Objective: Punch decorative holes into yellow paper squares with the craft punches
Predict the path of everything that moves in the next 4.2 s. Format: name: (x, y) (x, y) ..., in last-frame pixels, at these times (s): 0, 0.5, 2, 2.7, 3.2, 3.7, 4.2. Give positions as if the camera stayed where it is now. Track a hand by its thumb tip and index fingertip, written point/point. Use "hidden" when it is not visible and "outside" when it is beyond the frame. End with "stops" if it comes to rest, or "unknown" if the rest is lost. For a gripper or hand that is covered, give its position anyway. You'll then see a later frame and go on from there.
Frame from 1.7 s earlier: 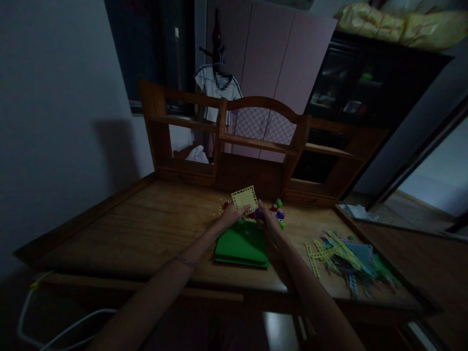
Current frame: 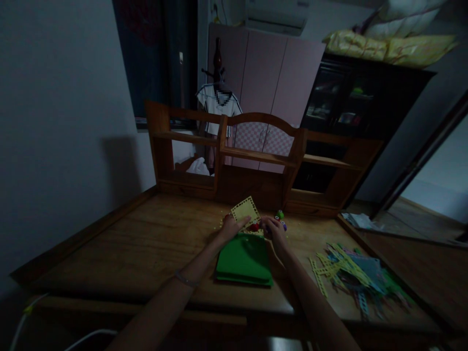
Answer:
yellow paper square with punched border: (246, 212) (248, 214) (252, 214) (254, 220) stops
left hand: (250, 219)/(250, 214) (250, 218)/(251, 217) (246, 213)/(244, 212) (247, 211)/(245, 204) (259, 233)/(256, 207) (257, 230)/(256, 219) (256, 225)/(257, 223)
right hand: (263, 220)/(261, 220) (263, 221)/(263, 220) (263, 220)/(263, 221) (261, 221)/(263, 229) (262, 222)/(265, 229) (261, 221)/(261, 227) (263, 221)/(263, 222)

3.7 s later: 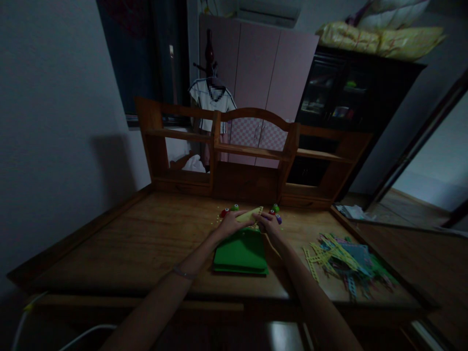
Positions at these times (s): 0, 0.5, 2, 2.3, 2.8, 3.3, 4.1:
yellow paper square with punched border: (249, 215) (248, 214) (250, 217) (252, 221) (254, 223) stops
left hand: (252, 223)/(251, 213) (251, 219)/(252, 217) (248, 217)/(254, 217) (251, 224)/(258, 220) stops

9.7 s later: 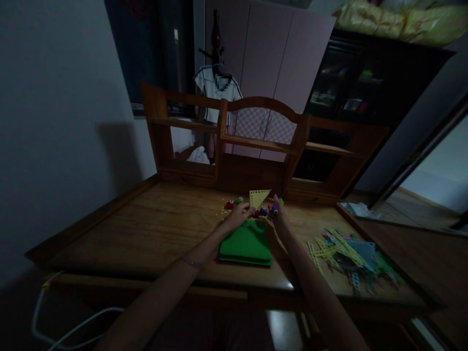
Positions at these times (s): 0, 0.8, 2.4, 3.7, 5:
yellow paper square with punched border: (257, 198) (252, 191) (248, 192) (262, 202) (264, 206)
left hand: (255, 209)/(255, 213) (251, 204)/(251, 205) (246, 199)/(248, 206) (258, 209)/(256, 216) (258, 212)/(260, 217)

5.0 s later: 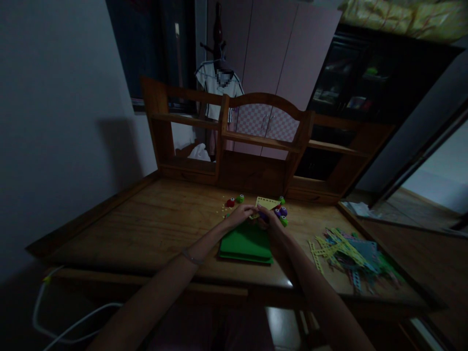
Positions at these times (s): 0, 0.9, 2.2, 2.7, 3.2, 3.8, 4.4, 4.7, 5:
yellow paper square with punched border: (265, 204) (262, 205) (259, 208) (254, 207) (254, 209) (254, 210) (253, 208) (250, 203) (245, 197)
purple craft punch: (263, 215) (267, 212) (263, 216) (264, 215) (266, 213) (266, 215) (272, 208) (276, 206) (276, 206)
right hand: (260, 205)/(262, 220) (265, 201)/(269, 218) (261, 206)/(266, 222) (262, 205)/(267, 222) (265, 204)/(270, 220) (263, 205)/(266, 218) (275, 197)/(274, 216) (282, 196)/(277, 214) (281, 196)/(275, 212)

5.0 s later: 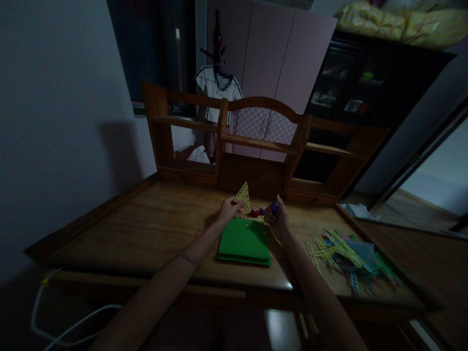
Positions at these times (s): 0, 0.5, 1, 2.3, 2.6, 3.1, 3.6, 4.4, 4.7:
yellow paper square with punched border: (244, 199) (240, 195) (242, 199) (247, 204) (247, 204) (249, 206) stops
purple craft punch: (274, 208) (262, 211) (248, 215) (248, 215) (248, 215) hidden hidden hidden hidden
left hand: (247, 202)/(243, 201) (243, 197)/(240, 195) (244, 198)/(244, 198) (250, 204)/(248, 209) (250, 204)/(248, 208) (253, 208)/(252, 212) (254, 210)/(253, 215) stops
right hand: (279, 198)/(273, 214) (255, 212)/(260, 212) (256, 214)/(256, 207) (261, 204)/(255, 210) (261, 203)/(255, 212) (259, 207)/(255, 215) (258, 209)/(257, 214) (253, 213)/(255, 216) (252, 214)/(253, 217)

